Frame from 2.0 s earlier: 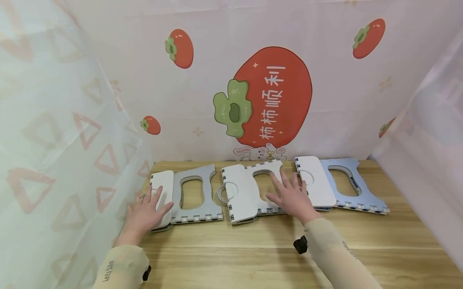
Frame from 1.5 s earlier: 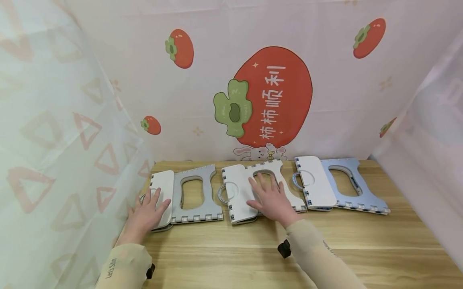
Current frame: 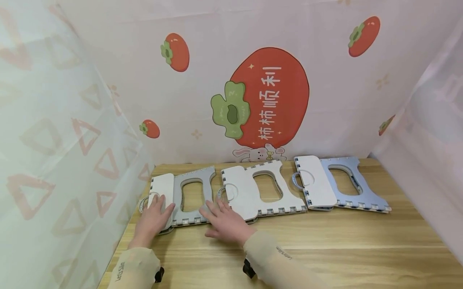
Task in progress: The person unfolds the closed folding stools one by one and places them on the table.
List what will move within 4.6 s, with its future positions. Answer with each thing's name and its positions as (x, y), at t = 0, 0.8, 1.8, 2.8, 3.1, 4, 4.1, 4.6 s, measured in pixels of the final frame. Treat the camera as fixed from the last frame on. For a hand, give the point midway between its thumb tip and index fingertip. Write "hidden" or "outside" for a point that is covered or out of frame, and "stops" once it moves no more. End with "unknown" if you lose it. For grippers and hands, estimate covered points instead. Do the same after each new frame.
left hand: (163, 200) (160, 202) (149, 203) (134, 203) (132, 205) (137, 211) stops
right hand: (198, 223) (191, 231) (191, 223) (192, 225) (191, 224) (192, 217) stops

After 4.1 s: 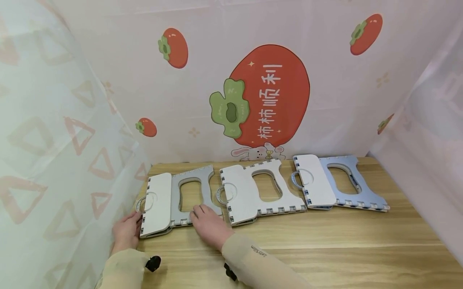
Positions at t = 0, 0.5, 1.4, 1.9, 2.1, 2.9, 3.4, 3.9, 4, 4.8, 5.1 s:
left hand: (134, 211) (134, 212) (134, 213) (134, 213) (134, 212) (134, 206) (132, 203) (131, 200) (131, 199) (131, 192) (131, 191)

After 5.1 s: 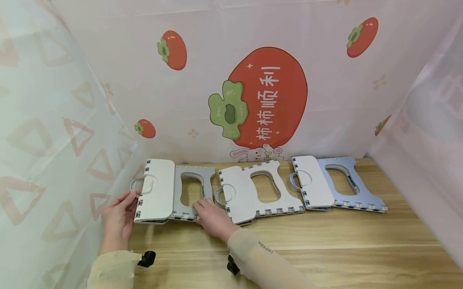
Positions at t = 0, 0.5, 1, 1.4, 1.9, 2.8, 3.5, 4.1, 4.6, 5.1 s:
grey and white folding stool: (178, 193) (179, 191) (180, 189) (180, 188) (180, 188) (182, 186) (183, 186) stops
left hand: (130, 192) (130, 189) (131, 186) (132, 183) (131, 181) (135, 177) (137, 174) (139, 170) (141, 167) (143, 165)

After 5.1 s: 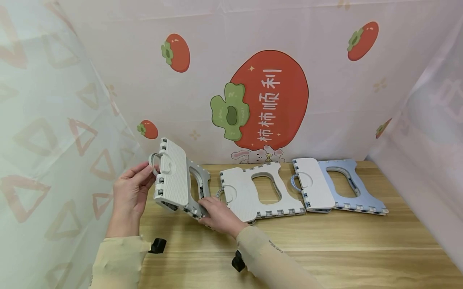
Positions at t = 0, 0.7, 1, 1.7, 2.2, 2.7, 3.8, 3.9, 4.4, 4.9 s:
left hand: (146, 165) (150, 162) (151, 161) (157, 158) (161, 156) (164, 156) (168, 156) (166, 156) (162, 170) (170, 190)

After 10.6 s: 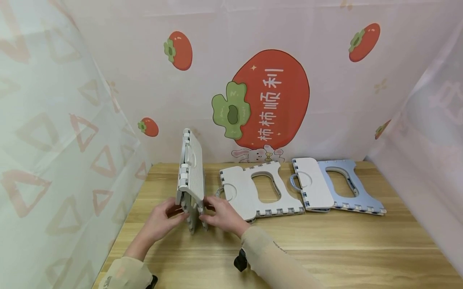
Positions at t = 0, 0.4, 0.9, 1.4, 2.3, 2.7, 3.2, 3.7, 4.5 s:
left hand: (183, 211) (182, 211) (181, 210) (179, 210) (176, 210) (175, 210) (174, 210) (172, 210) (170, 210)

